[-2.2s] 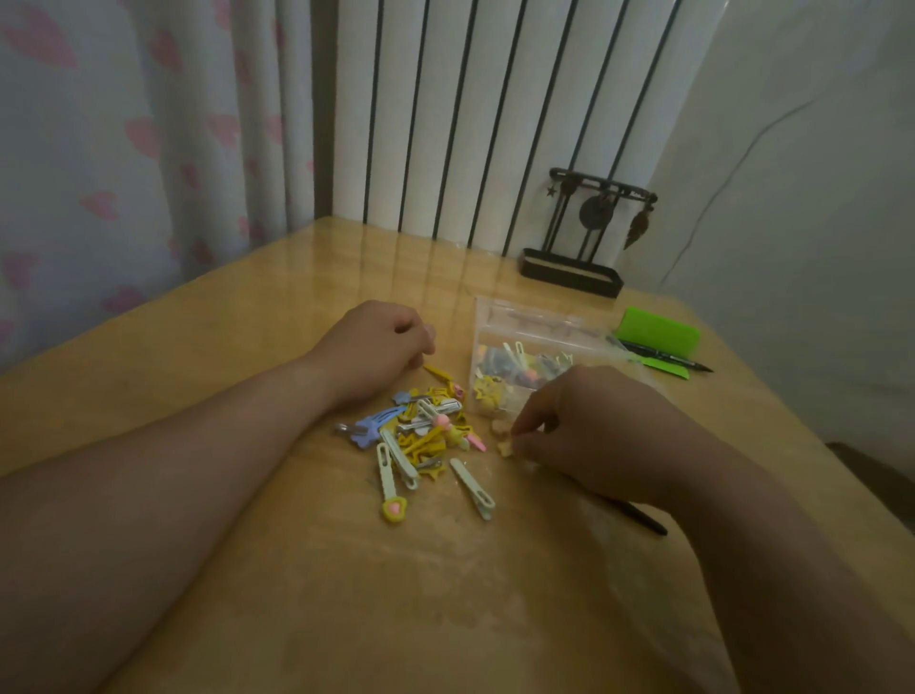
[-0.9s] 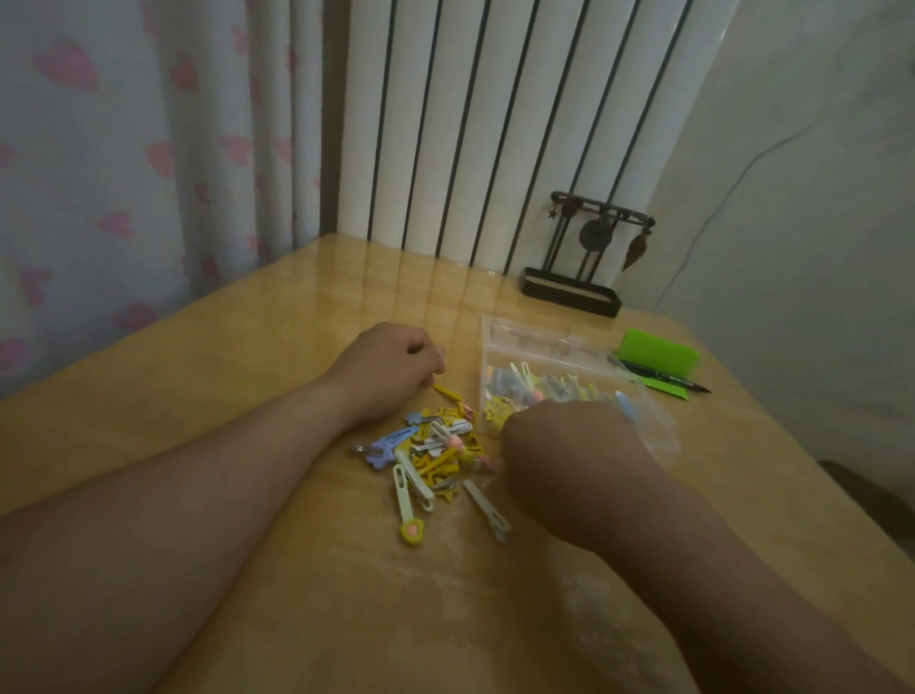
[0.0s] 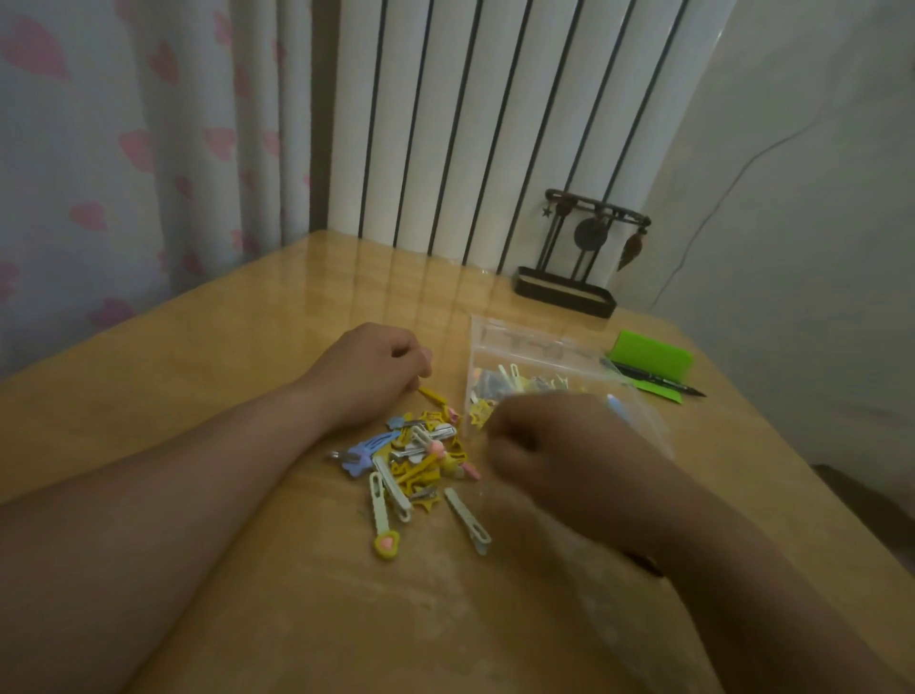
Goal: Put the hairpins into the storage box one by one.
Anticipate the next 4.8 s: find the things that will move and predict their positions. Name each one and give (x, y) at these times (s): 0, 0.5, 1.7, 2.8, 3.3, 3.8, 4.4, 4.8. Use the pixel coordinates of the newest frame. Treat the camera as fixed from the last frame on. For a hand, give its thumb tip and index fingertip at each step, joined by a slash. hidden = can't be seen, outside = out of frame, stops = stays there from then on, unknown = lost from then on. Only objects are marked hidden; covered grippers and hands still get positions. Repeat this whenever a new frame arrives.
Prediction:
small tan hair clip: (496, 454) (496, 454) (495, 453) (569, 359) (494, 387) hidden hidden hidden
right hand: (492, 440)/(493, 463) (510, 383)/(515, 394) (502, 442)/(491, 442) (575, 353)/(574, 354) (500, 380)/(501, 382) (520, 382)/(510, 382) (467, 453)/(457, 440) (492, 429)/(473, 417)

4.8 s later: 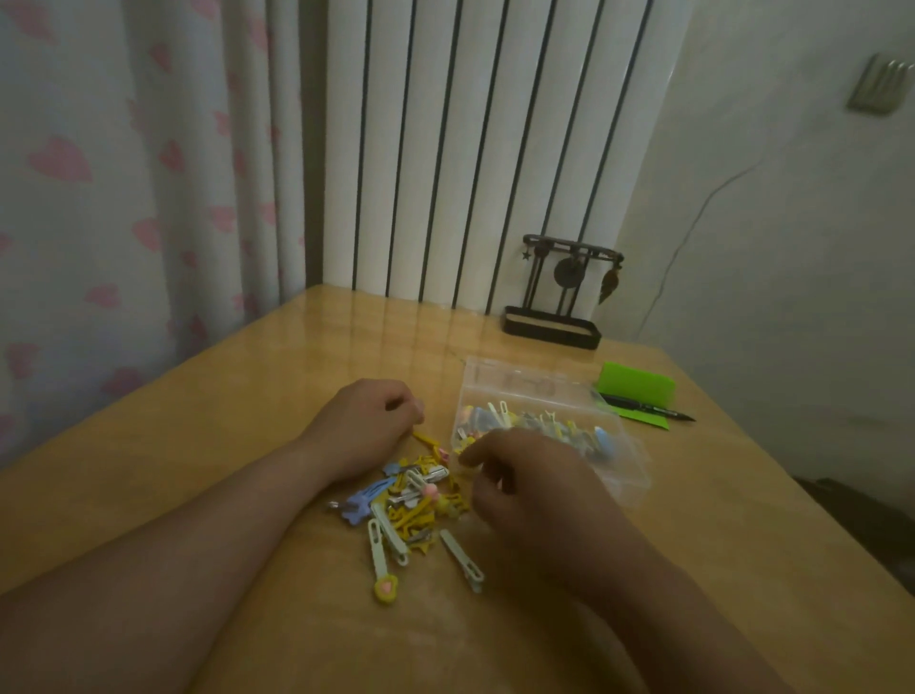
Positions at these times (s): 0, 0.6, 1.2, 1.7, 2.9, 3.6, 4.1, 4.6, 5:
small pink hair clip: hidden (472, 431) (452, 459) stops
pale green slotted hairpin: (462, 560) (462, 560) (462, 560) (447, 539) (503, 433) hidden hidden (503, 458) (503, 458)
hairpin with pink and green beads: (436, 498) (436, 498) (436, 498) (436, 498) (436, 498) (436, 498) (485, 454) (531, 414) (532, 441)
right hand: (479, 471)/(461, 461) (482, 422)/(474, 418) (485, 443)/(478, 447) (453, 566)/(467, 542) (505, 448)/(529, 463) (433, 479)/(426, 447) (428, 490)/(424, 481) (529, 401)/(530, 399) (519, 439)/(538, 454)

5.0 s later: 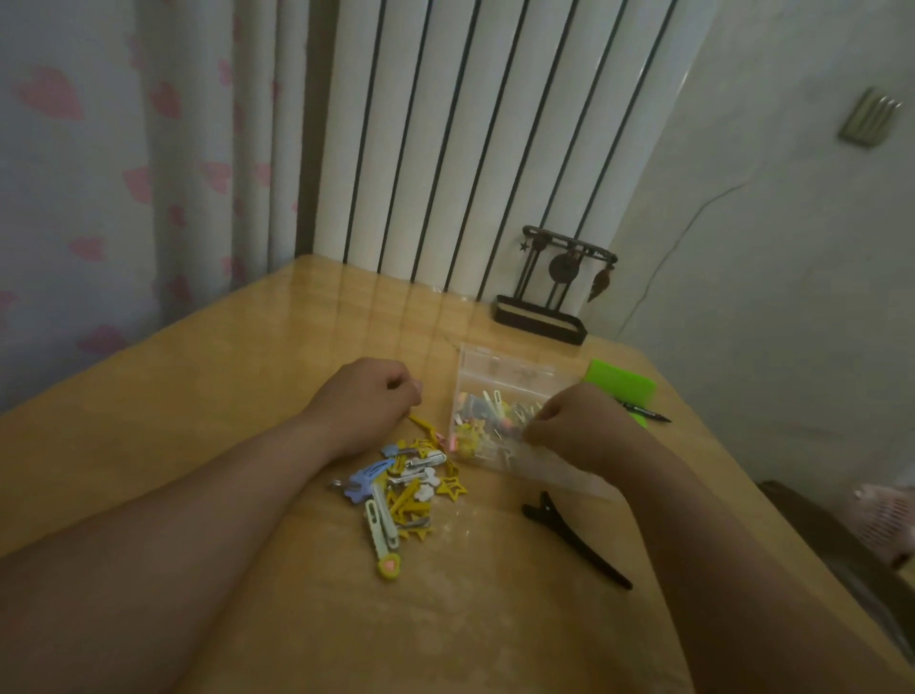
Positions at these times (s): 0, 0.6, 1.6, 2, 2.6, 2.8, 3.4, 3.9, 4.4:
pale green slotted hairpin: (385, 515) (385, 515) (385, 515) (387, 507) (392, 495) (408, 467) (545, 400) (508, 430) hidden
right hand: (515, 428)/(531, 444) (509, 433)/(537, 459) (497, 400)/(497, 417) (382, 519)/(393, 481) (408, 500)/(414, 495) (427, 470)/(433, 475) (560, 404)/(549, 402) (511, 418)/(525, 432) (507, 400)/(516, 443)

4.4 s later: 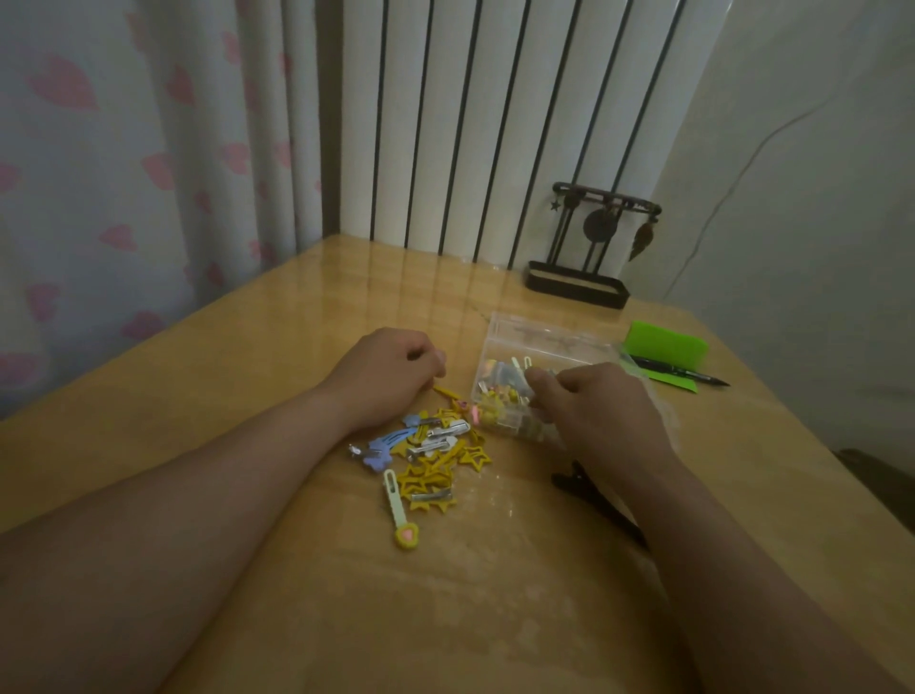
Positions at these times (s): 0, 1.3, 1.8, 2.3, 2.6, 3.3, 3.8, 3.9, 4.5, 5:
pale green hairpin with yellow and pink heart: (399, 511) (401, 519) (395, 512) (427, 471) (549, 353) (552, 410) hidden hidden hidden hidden
right hand: (534, 365)/(547, 410) (367, 491)/(378, 463) (380, 463)/(405, 465) (417, 477)/(406, 464) (543, 347)/(538, 345) (555, 370)/(541, 407) (578, 336)/(551, 358) (563, 339)/(537, 360) (437, 493)/(449, 480) (452, 508)/(447, 492)

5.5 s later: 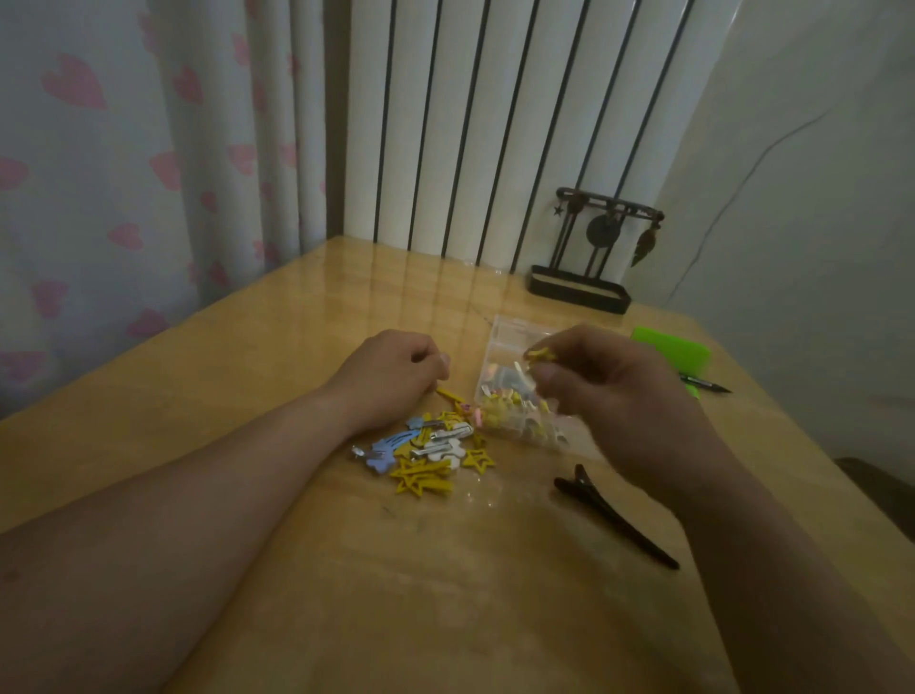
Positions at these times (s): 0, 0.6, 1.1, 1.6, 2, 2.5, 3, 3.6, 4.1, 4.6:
yellow star hairpin with silver clasp: (542, 355) (565, 405) hidden hidden hidden hidden hidden hidden hidden hidden
yellow star hairpin: (417, 469) (417, 469) (417, 469) (417, 469) (417, 469) (416, 477) (411, 477) (583, 339) (564, 393) (548, 403)
right hand: (538, 367)/(530, 359) (566, 400)/(567, 405) (571, 380)/(570, 404) (570, 363)/(562, 375) (432, 452)/(427, 432) (427, 481)/(417, 464) (422, 481)/(423, 462) (592, 349)/(586, 323) (573, 387)/(576, 385) (554, 388)/(559, 413)

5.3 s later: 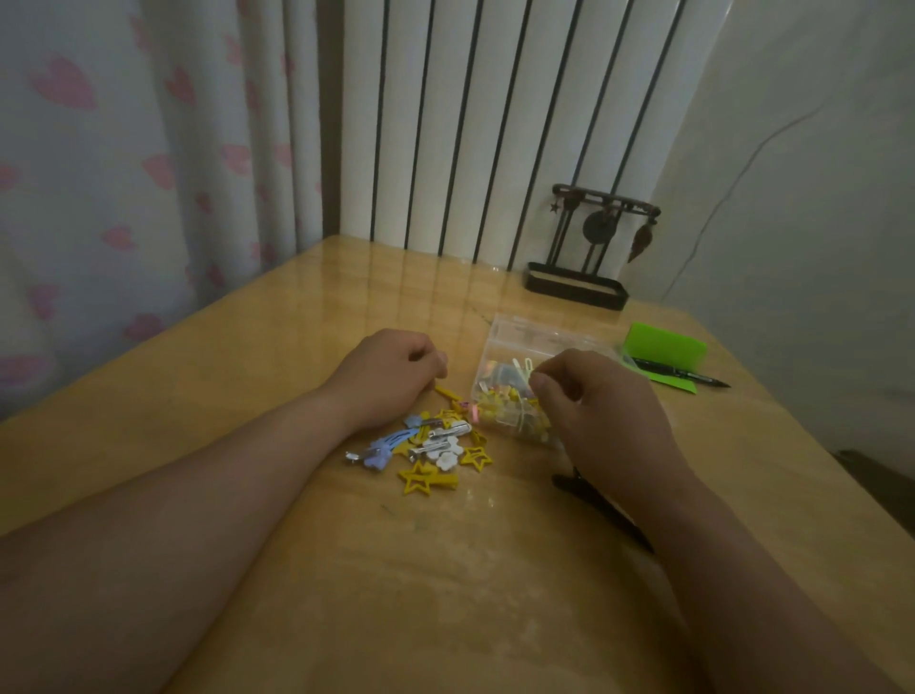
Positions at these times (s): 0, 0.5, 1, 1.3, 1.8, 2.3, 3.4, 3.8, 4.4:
yellow star hairpin: (427, 479) (427, 479) (429, 491) (427, 483) (605, 359) (577, 402) hidden hidden hidden
right hand: (541, 375)/(536, 383) (439, 462)/(438, 442) (445, 500)/(420, 456) (431, 498)/(448, 495) (611, 355)/(607, 366) (580, 397)/(579, 398) (575, 377)/(584, 420) (561, 370)/(559, 389) (433, 448)/(411, 414)

